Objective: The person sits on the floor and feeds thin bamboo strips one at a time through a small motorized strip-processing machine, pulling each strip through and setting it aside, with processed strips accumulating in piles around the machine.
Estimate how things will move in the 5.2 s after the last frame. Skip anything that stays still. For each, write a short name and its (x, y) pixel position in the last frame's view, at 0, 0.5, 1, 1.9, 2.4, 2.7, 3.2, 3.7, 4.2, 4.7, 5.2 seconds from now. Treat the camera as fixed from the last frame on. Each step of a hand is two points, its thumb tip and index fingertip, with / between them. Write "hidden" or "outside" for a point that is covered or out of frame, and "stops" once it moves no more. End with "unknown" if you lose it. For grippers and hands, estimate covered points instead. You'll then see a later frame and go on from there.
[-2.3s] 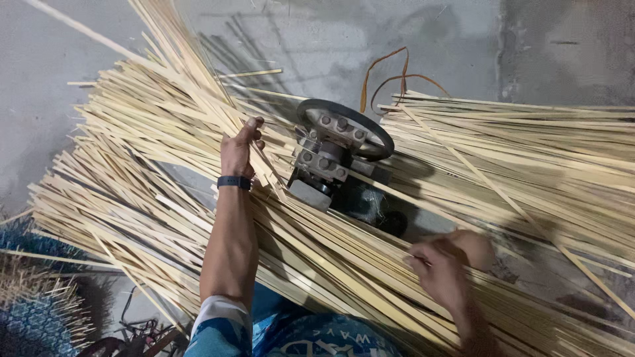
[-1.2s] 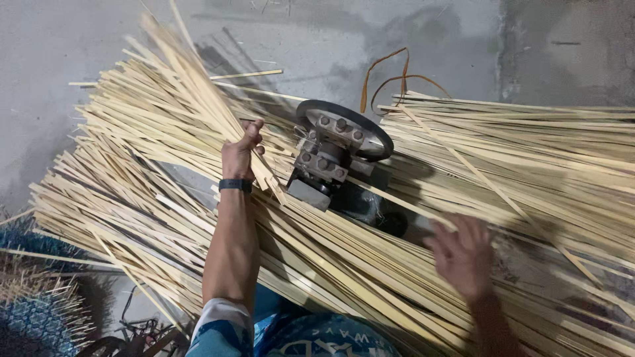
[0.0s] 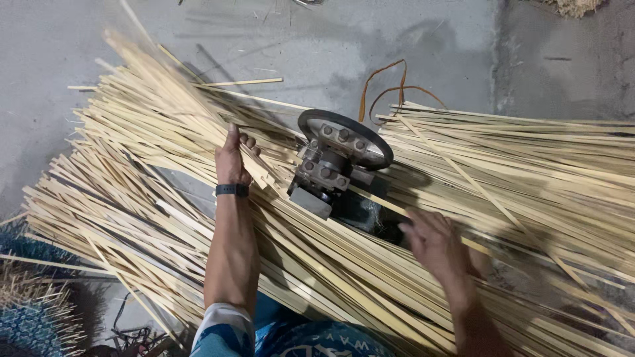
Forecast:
thick bunch of bamboo strips: (190, 107) (213, 98) (220, 98) (219, 96) (219, 103) (198, 112) (222, 104) (228, 100) (202, 113) (222, 103) (212, 101)
bamboo strip: (446, 233) (287, 149) (155, 91) hidden hidden hidden hidden hidden hidden hidden hidden
bamboo strip: hidden hidden (500, 281) (365, 191) (171, 93) hidden hidden hidden hidden hidden hidden
bamboo strip: hidden hidden hidden hidden (510, 270) (484, 251) (295, 154) (179, 91) hidden hidden hidden
bamboo strip: hidden hidden hidden hidden hidden hidden hidden (515, 273) (448, 235) (283, 151) (156, 92)
left hand: (231, 123)/(240, 132) (262, 130)/(263, 129) (257, 129)/(257, 128) (264, 133)/(260, 131) (259, 130)/(259, 129) (238, 127)/(243, 134) (266, 135)/(261, 131) (266, 131)/(265, 131) (245, 132)/(244, 130) (264, 133)/(258, 127) (251, 131)/(252, 128)
right hand: (403, 230)/(405, 216) (401, 261)/(406, 260) (510, 290)/(514, 279) (419, 253)/(417, 251) (536, 293)/(527, 279) (504, 267)/(499, 256) (399, 260)/(401, 257) (509, 277)/(511, 274) (409, 246)/(409, 233) (415, 266)/(418, 265) (537, 280)/(535, 277)

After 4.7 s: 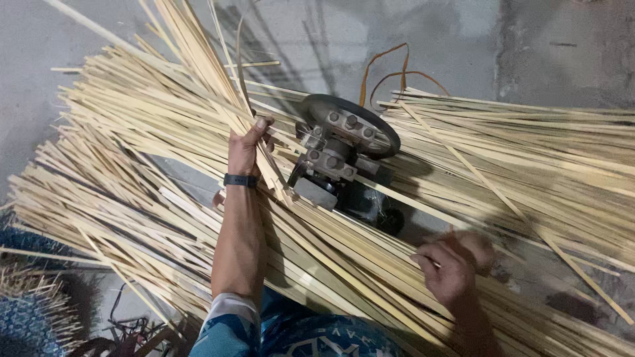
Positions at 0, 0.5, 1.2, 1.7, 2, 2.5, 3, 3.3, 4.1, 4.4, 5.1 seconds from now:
thick bunch of bamboo strips: (218, 87) (207, 85) (209, 88) (220, 88) (210, 83) (68, 176) (135, 251) (126, 238) hidden hidden hidden
bamboo strip: (283, 139) (147, 75) hidden hidden hidden hidden hidden hidden hidden hidden hidden
bamboo strip: hidden (518, 257) (368, 176) (190, 80) (165, 69) hidden hidden hidden hidden hidden hidden
bamboo strip: hidden hidden hidden hidden hidden hidden hidden hidden (464, 224) (367, 177) (163, 82)
left hand: (263, 120)/(257, 113) (249, 117)/(250, 114) (263, 122)/(261, 116) (267, 120)/(270, 115) (256, 109)/(260, 110) (115, 187)/(132, 180) (197, 263)/(178, 283) (169, 241)/(128, 273) (279, 124)/(274, 122) (273, 119)/(278, 120) (234, 108)/(239, 103)
right hand: (417, 257)/(421, 256) (536, 270)/(534, 267) (413, 250)/(415, 248) (426, 262)/(426, 256) (429, 258)/(429, 253) (434, 232)/(438, 232) (441, 223)/(442, 222) (466, 220)/(468, 219) (449, 234)/(455, 223) (399, 241)/(401, 231) (531, 267)/(532, 262)

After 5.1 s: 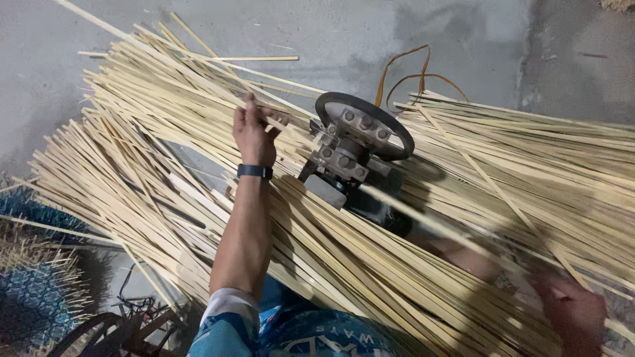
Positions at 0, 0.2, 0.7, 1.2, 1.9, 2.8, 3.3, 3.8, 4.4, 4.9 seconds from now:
thin bunch of bamboo strips: hidden (221, 78) (251, 83) (246, 81) (213, 88) (232, 79) (226, 83) (242, 83) (173, 76) (238, 85)
bamboo strip: (516, 270) (491, 250) (372, 182) (184, 69) hidden hidden hidden hidden hidden hidden
bamboo strip: hidden hidden hidden (489, 276) (457, 231) (194, 71) hidden hidden hidden hidden
bamboo strip: hidden hidden hidden hidden hidden (516, 276) (448, 224) (267, 109) hidden hidden
bamboo strip: hidden hidden hidden hidden hidden hidden hidden hidden (524, 277) (485, 256)
left hand: (250, 101)/(255, 96) (244, 99)/(253, 98) (271, 108)/(280, 113) (269, 109)/(278, 112) (229, 110)/(248, 110) (253, 101)/(264, 99) (263, 105)/(269, 112) (269, 106)/(276, 112) (215, 100)/(235, 104) (271, 108)/(272, 113)
right hand: (539, 282)/(541, 277) (510, 262)/(514, 260) (399, 247)/(400, 245) (496, 288)/(508, 281) (409, 237)/(412, 228) (533, 285)/(537, 287) (428, 244)/(429, 230) (413, 258)/(418, 250) (544, 293)/(547, 292) (498, 258)/(509, 268)

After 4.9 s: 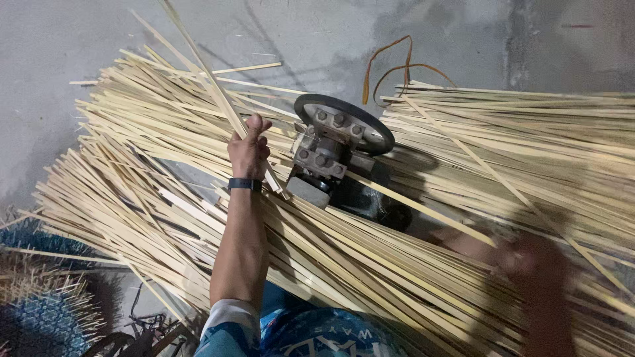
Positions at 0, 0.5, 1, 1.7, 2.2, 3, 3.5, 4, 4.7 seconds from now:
thin bunch of bamboo strips: (220, 97) (231, 91) (227, 88) (212, 90) (225, 89) (207, 91) (227, 89) (179, 88) (232, 88)
bamboo strip: (486, 240) (358, 172) (148, 75) hidden hidden hidden hidden hidden hidden
bamboo strip: hidden hidden (501, 249) (437, 217) (136, 74) hidden hidden hidden hidden
bamboo strip: hidden hidden hidden hidden (469, 255) (425, 198) (209, 97) hidden hidden
bamboo strip: hidden hidden hidden hidden hidden hidden hidden (516, 250) (288, 146)
left hand: (255, 116)/(257, 121) (261, 116)/(264, 122) (255, 115)/(263, 119) (250, 114)/(254, 123) (256, 114)/(257, 124) (248, 116)/(249, 121) (262, 115)/(263, 120) (207, 110)/(227, 112) (263, 116)/(264, 121)
right hand: (499, 240)/(512, 249) (400, 239)/(400, 235) (517, 252)/(517, 247) (402, 240)/(405, 231) (481, 261)/(479, 253) (404, 244)/(405, 234) (427, 258)/(432, 252) (542, 262)/(539, 261) (413, 245)/(413, 242)

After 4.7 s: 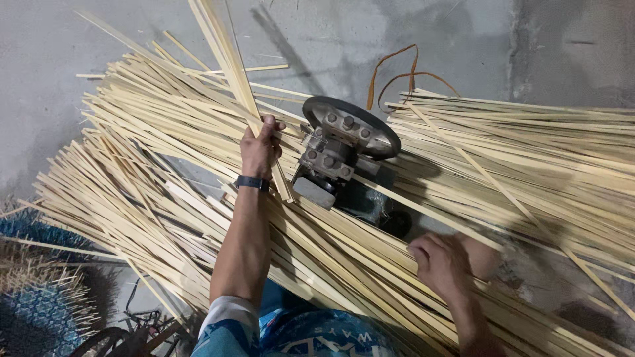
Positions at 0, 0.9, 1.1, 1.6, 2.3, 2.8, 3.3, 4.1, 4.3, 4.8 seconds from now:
thin bunch of bamboo strips: (240, 87) (192, 88) (209, 92) (236, 89) (212, 91) (217, 96) (230, 91) (220, 97) (232, 98) (239, 91)
bamboo strip: hidden (514, 274) (504, 256) (358, 173) (118, 62) hidden hidden hidden hidden hidden
bamboo strip: hidden hidden hidden hidden (465, 234) (360, 179) (164, 67) hidden hidden hidden
bamboo strip: hidden hidden hidden hidden hidden hidden hidden (498, 254) (443, 220) (244, 116)
left hand: (270, 116)/(270, 121) (214, 108)/(233, 108) (238, 112)/(242, 125) (271, 117)/(272, 126) (238, 107)/(243, 114) (257, 114)/(254, 118) (264, 115)/(263, 121) (253, 112)/(256, 121) (269, 119)/(266, 124) (269, 117)/(270, 123)
right hand: (413, 251)/(413, 248) (530, 277)/(536, 279) (533, 259)/(541, 266) (404, 254)/(404, 250) (440, 225)/(441, 217) (401, 251)/(403, 246) (466, 268)/(461, 261) (495, 261)/(500, 250) (424, 242)/(427, 234) (418, 253)/(413, 248)

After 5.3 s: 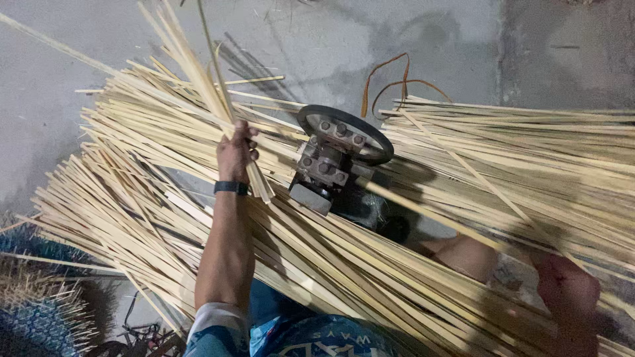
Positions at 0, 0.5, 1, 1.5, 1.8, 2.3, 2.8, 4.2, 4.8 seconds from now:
thin bunch of bamboo strips: (213, 99) (211, 110) (234, 100) (228, 101) (202, 110) (225, 104) (236, 102) (229, 107) (234, 103)
bamboo strip: (516, 254) (424, 214) (219, 110) hidden hidden hidden hidden hidden hidden
bamboo strip: hidden hidden hidden (477, 267) (506, 264) (469, 236) (249, 134) hidden hidden
bamboo strip: hidden hidden hidden hidden hidden hidden hidden (478, 241) (298, 153)
left hand: (241, 121)/(245, 126) (248, 126)/(243, 131) (267, 126)/(268, 131) (254, 123)/(258, 127) (234, 121)/(241, 125) (268, 129)/(259, 128) (266, 127)/(267, 129) (267, 129)/(261, 124) (268, 125)/(268, 127)
right hand: (534, 261)/(533, 258) (404, 249)/(404, 237) (399, 255)/(402, 250) (480, 268)/(481, 263) (518, 267)/(520, 262) (466, 236)/(472, 227) (413, 234)/(457, 202) (471, 247)/(474, 238) (409, 256)/(411, 249)

